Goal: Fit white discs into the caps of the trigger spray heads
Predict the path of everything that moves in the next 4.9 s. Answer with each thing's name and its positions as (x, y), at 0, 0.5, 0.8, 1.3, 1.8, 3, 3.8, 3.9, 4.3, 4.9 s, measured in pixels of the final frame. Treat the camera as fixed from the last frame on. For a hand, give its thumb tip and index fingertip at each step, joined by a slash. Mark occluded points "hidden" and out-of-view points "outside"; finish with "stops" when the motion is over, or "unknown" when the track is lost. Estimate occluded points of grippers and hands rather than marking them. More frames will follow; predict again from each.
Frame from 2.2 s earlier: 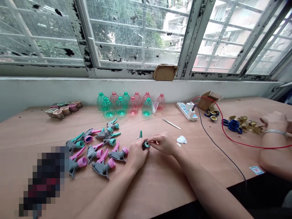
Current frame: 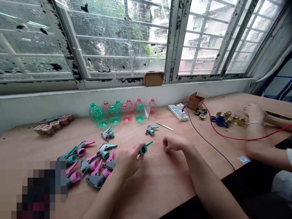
gray and teal spray head: (142, 150) (141, 150) (140, 151) (139, 151) (139, 151) (139, 150) (142, 136) stops
gray and teal spray head: (108, 134) (108, 134) (108, 134) (108, 134) (108, 134) (108, 134) (108, 134) (108, 134) (108, 134) (125, 131)
small white disc: (159, 146) (143, 149) (142, 151) hidden hidden hidden hidden hidden hidden hidden
left hand: (141, 153)/(144, 145) (145, 153)/(148, 146) (144, 154)/(146, 149) (143, 155)/(147, 150) (143, 155)/(147, 150) (141, 156)/(145, 149) (146, 157)/(147, 145) (147, 158)/(149, 148) (125, 141)/(127, 135) (126, 135)/(128, 127)
right hand: (166, 151)/(166, 149) (143, 150)/(143, 148) (142, 150)/(143, 150) (144, 152)/(142, 153) (144, 152)/(143, 153) (142, 151)/(142, 154) (145, 140)/(144, 135) (145, 139)/(145, 135) (144, 143)/(144, 143) (145, 143)/(144, 142)

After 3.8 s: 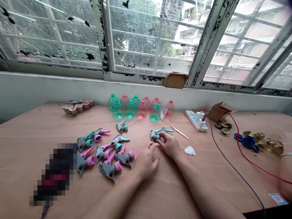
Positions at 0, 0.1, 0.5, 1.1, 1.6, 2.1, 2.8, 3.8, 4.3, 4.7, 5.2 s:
gray and teal spray head: (121, 127) (121, 127) (121, 127) (141, 126) (155, 147) stops
small white disc: hidden hidden hidden hidden (188, 150) (186, 149) (158, 150) (156, 149) (157, 148) hidden hidden
left hand: (158, 158)/(161, 145) (159, 159)/(162, 149) (139, 136)/(142, 131) (141, 130)/(144, 123) (157, 152)/(161, 145) (157, 153)/(161, 147) (156, 154)/(161, 150) (156, 152)/(161, 146) stops
right hand: (158, 140)/(158, 135) (158, 139)/(159, 135) (157, 142)/(156, 142) (157, 142)/(156, 142) (188, 151)/(187, 148) (188, 153)/(185, 150) (158, 149)/(160, 149) (158, 149)/(156, 149) stops

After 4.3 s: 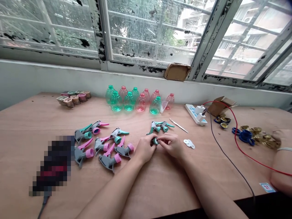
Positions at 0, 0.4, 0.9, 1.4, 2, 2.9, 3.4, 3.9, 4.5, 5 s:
gray and teal spray head: (154, 140) (153, 141) (153, 141) (153, 141) (153, 140) (152, 126) (148, 128) stops
gray and teal spray head: (116, 135) (116, 135) (116, 135) (116, 135) (116, 135) (116, 135) (115, 133) (115, 131) (152, 150) hidden
left hand: (156, 145)/(161, 139) (156, 145)/(161, 139) (155, 145)/(161, 140) (155, 145)/(161, 140) (155, 143)/(159, 138) (148, 129)/(151, 123) (124, 129)/(127, 126) (119, 129)/(121, 128) (153, 153)/(160, 152) unknown
right hand: (159, 141)/(156, 141) (157, 141)/(156, 142) (157, 141)/(156, 142) (157, 141)/(156, 142) (157, 140)/(157, 141) (162, 135)/(161, 139) (184, 144)/(182, 140) (184, 145)/(181, 142) (184, 145)/(182, 143) (164, 137)/(165, 137)

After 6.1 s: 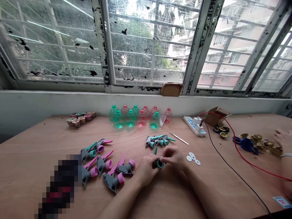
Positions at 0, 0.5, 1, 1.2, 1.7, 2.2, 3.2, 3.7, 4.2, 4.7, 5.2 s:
gray and teal spray head: (158, 162) (156, 161) (156, 160) (155, 161) (156, 161) (155, 161) (156, 161) (155, 161) (155, 158) (145, 148) (142, 143)
small white disc: hidden (158, 161) (158, 161) (157, 161) hidden hidden hidden hidden (156, 159) (147, 150) hidden
left hand: (159, 168)/(165, 163) (158, 165)/(164, 159) (158, 166)/(164, 159) (159, 167)/(164, 159) (158, 166)/(164, 158) (158, 166)/(163, 159) (159, 165)/(164, 158) (157, 165)/(162, 159) (156, 163)/(160, 157) (145, 153)/(149, 148) (138, 143)/(143, 135)
right hand: (160, 160)/(164, 158) (159, 160)/(159, 159) (158, 161)/(157, 162) (158, 161)/(158, 162) (158, 161)/(157, 162) (159, 162)/(157, 162) (159, 162)/(158, 162) (160, 161)/(158, 162) (160, 156)/(159, 158) (161, 151)/(161, 156) (165, 148)/(165, 152)

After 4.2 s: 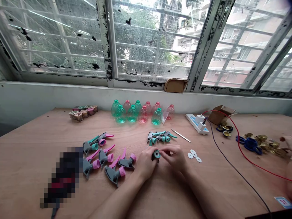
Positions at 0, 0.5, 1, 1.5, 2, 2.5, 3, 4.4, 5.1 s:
gray and teal spray head: (155, 154) (145, 144) (142, 139) stops
gray and pink spray head: (127, 162) (127, 162) (127, 162) (131, 156) (149, 155) (150, 157) (149, 159) (151, 161) (151, 161)
small white disc: (157, 155) (148, 146) hidden hidden hidden hidden hidden hidden hidden
small white disc: hidden hidden hidden (189, 154) (189, 154) (178, 149) (166, 142) (151, 162) (151, 162)
left hand: (156, 158)/(161, 153) (146, 148)/(150, 143) (139, 138)/(144, 130) (137, 154)/(137, 147) (149, 158)/(152, 152) (148, 162)/(153, 156) (146, 165)/(153, 160) (150, 166)/(154, 163) (149, 166)/(155, 163)
right hand: (160, 151)/(159, 154) (162, 147)/(162, 152) (165, 145)/(165, 148) (187, 151)/(189, 149) (191, 159)/(189, 155) (169, 150)/(169, 151) (166, 142)/(163, 144) (152, 162)/(151, 163) (151, 162)/(150, 162)

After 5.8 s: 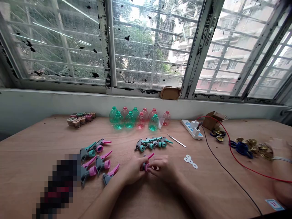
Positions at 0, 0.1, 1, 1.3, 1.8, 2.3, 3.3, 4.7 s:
gray and pink spray head: (146, 166) (146, 166) (145, 166) (145, 166) (145, 166) (145, 166) (145, 163) (132, 146)
left hand: (146, 171)/(150, 169) (146, 171)/(149, 170) (145, 171)/(148, 170) (145, 170)/(148, 170) (144, 171)/(148, 170) (146, 170)/(147, 169) (147, 168)/(147, 165) (118, 181)/(123, 170)
right hand: (149, 168)/(146, 170) (149, 168)/(147, 170) (148, 168)/(147, 172) (148, 168)/(149, 172) (149, 168)/(150, 173) (149, 168)/(147, 170) (150, 165)/(147, 163) (154, 158)/(153, 161)

